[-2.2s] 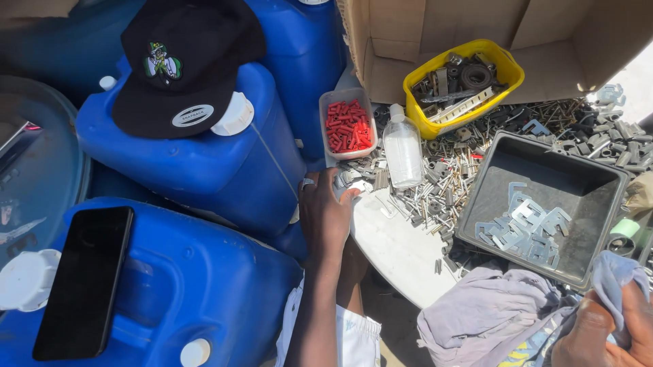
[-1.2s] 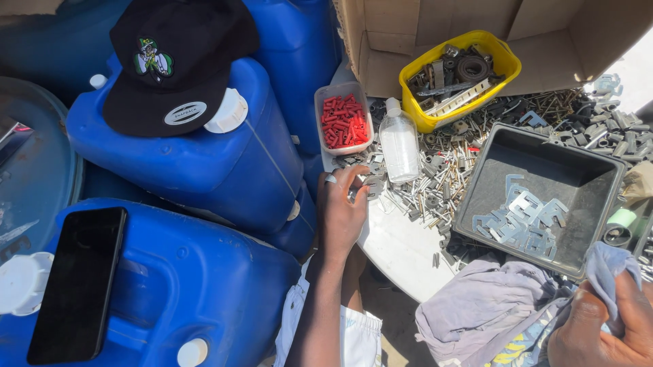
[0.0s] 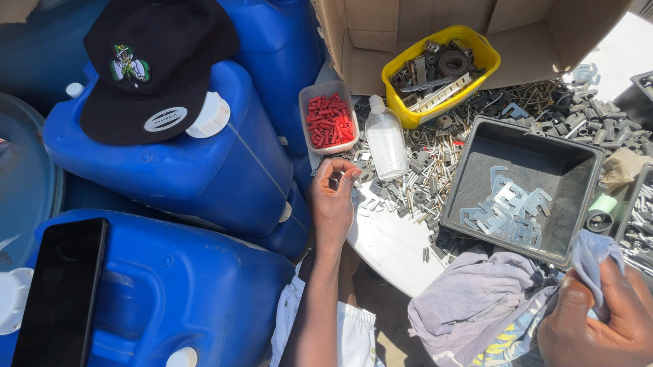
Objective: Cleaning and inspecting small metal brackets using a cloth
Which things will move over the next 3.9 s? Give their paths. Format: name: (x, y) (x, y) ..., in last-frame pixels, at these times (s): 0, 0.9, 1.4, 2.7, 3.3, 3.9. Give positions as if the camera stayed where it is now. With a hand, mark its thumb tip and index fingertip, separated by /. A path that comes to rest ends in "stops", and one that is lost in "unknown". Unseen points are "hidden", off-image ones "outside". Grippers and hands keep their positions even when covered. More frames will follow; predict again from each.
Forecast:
light blue-lilac cloth: (592, 260) (506, 238) (523, 237) (494, 248) (509, 241) (490, 245)
small notched metal bracket: (345, 175) (523, 213) hidden (497, 222) (503, 223) (510, 223)
left hand: (355, 166)/(355, 172) (497, 226)/(520, 204) (497, 241)/(516, 219) (476, 232)/(491, 213) (481, 242)/(498, 218) (480, 235)/(500, 216)
right hand: (580, 277)/(570, 279) (500, 258)/(498, 239) (516, 261)/(514, 245) (497, 269)/(489, 255) (509, 262)/(502, 250) (487, 272)/(484, 252)

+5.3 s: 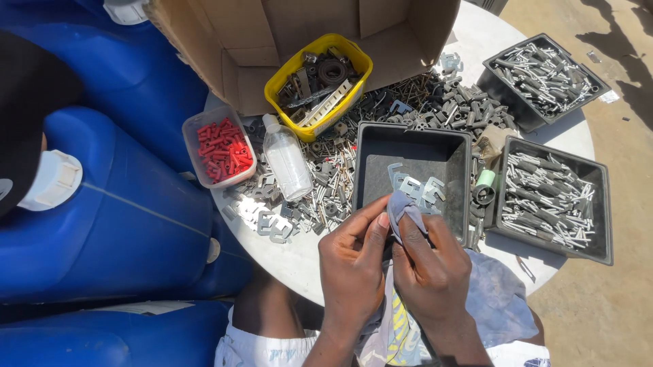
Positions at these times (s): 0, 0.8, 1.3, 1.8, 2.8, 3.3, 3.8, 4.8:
light blue-lilac cloth: (402, 209) (391, 228) (400, 218) (410, 231) (380, 254) (409, 259) (474, 256) (468, 246)
small notched metal bracket: hidden (394, 207) (388, 211) (383, 215) (381, 220) (373, 214) hidden hidden
left hand: (385, 216)/(393, 198) (373, 219)/(388, 204) (384, 229)/(395, 210) (369, 227)/(381, 209) (366, 222)/(379, 209) (355, 219)/(368, 212) (331, 196)/(334, 185) (283, 203)/(273, 209)
right hand: (409, 233)/(398, 219) (398, 252)/(387, 234) (405, 238)/(397, 227) (408, 254)/(406, 241) (381, 265)/(375, 257) (412, 273)/(406, 262) (472, 272)/(474, 253) (458, 267)/(466, 240)

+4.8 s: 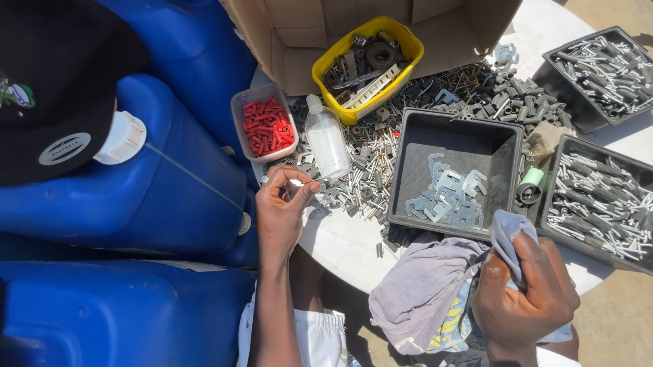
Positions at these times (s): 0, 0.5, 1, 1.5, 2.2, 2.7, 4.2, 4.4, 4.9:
light blue-lilac cloth: (509, 236) (433, 230) (437, 227) (446, 221) (453, 227) (452, 223) (475, 236) (467, 242) (424, 241)
small notched metal bracket: (304, 185) (441, 210) (451, 207) hidden hidden hidden (447, 245) (422, 214) (409, 208)
left hand: (319, 181)/(309, 186) (420, 213)/(440, 201) (419, 218)/(438, 201) (421, 221)/(433, 203) (424, 230)/(439, 212) (422, 229)/(437, 211) (446, 246)/(445, 248) (417, 213)/(422, 206) (403, 216)/(423, 214)
right hand: (497, 257)/(506, 232) (431, 254)/(428, 236) (428, 246)/(428, 231) (447, 242)/(441, 228) (448, 251)/(447, 238) (450, 246)/(446, 232) (457, 237)/(462, 233) (456, 263)/(460, 248) (426, 255)/(419, 251)

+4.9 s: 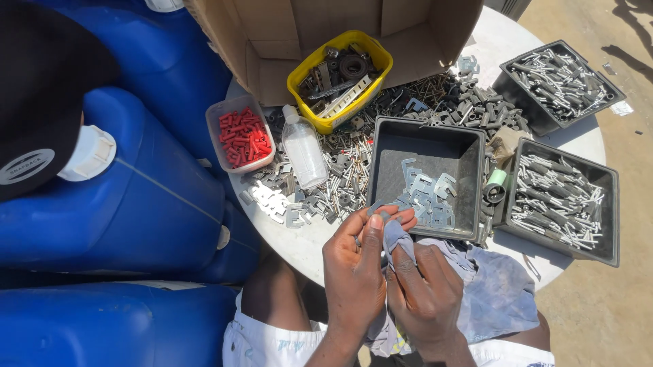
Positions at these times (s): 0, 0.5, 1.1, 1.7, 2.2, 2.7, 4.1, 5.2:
light blue-lilac cloth: (398, 241) (420, 240) (450, 232) (405, 224) (391, 236) (391, 254) (434, 248) (445, 241)
small notched metal bracket: (382, 209) (394, 217) (414, 220) (406, 219) (399, 218) (389, 218) (412, 188) hidden
left hand: (377, 217)/(395, 214) (399, 225)/(401, 198) (402, 223)/(415, 209) (385, 224)/(395, 209) (377, 234)/(400, 212) (376, 212)/(388, 212) (389, 188)/(416, 173) (298, 189)/(295, 176)
right hand: (401, 254)/(394, 250) (406, 244)/(413, 244) (434, 244)/(450, 230) (406, 242)/(401, 233) (395, 256)/(388, 242) (396, 270)/(391, 260) (435, 265)/(437, 247) (444, 254)/(444, 236)

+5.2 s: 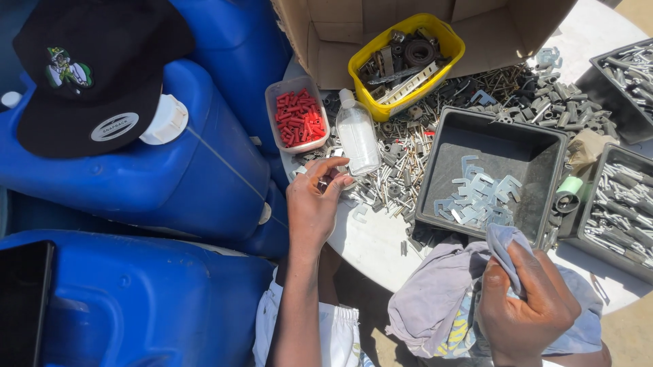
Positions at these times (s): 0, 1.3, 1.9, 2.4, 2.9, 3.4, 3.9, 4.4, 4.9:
light blue-lilac cloth: (505, 247) (463, 226) (468, 229) (457, 246) (452, 251) (465, 242) (498, 248) (500, 248) (488, 238)
small notched metal bracket: (340, 171) (459, 209) (448, 215) (451, 212) (458, 216) (451, 218) (464, 213) (465, 211) (475, 215)
left hand: (349, 176)/(348, 162) (446, 216)/(458, 207) (438, 212)/(450, 201) (431, 208)/(445, 204) (438, 212)/(454, 208) (443, 209)/(460, 207) (472, 222)/(480, 211) (465, 222)/(470, 212) (483, 243)/(496, 217)
right hand: (503, 261)/(505, 242) (466, 244)/(458, 233) (470, 255)/(465, 236) (464, 268)/(455, 254) (462, 272)/(452, 261) (471, 265)/(462, 246) (492, 272)/(484, 252) (494, 267)/(493, 250) (484, 256)/(482, 243)

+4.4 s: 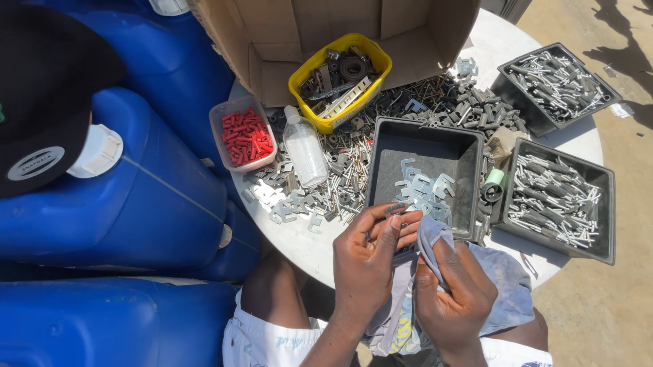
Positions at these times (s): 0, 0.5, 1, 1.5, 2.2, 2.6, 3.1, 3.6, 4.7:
light blue-lilac cloth: (433, 239) (422, 231) (409, 233) (448, 238) (419, 230) (413, 225) (410, 234) (416, 228) (421, 237)
small notched metal bracket: (399, 209) (407, 211) (415, 214) (418, 237) (404, 216) (411, 216) (420, 215) (400, 219) hidden
left hand: (399, 219)/(404, 210) (413, 236)/(424, 211) (413, 235)/(423, 213) (415, 238)/(421, 235) (391, 224)/(411, 206) (392, 226)/(413, 206) (395, 227)/(419, 210) (388, 224)/(409, 208) (403, 226)/(408, 218)
right hand: (429, 257)/(428, 242) (421, 248)/(417, 236) (418, 255)/(405, 240) (429, 240)/(436, 227) (419, 249)/(415, 236) (417, 246)/(410, 235) (414, 253)/(407, 244) (422, 250)/(412, 237) (421, 257)/(418, 233)

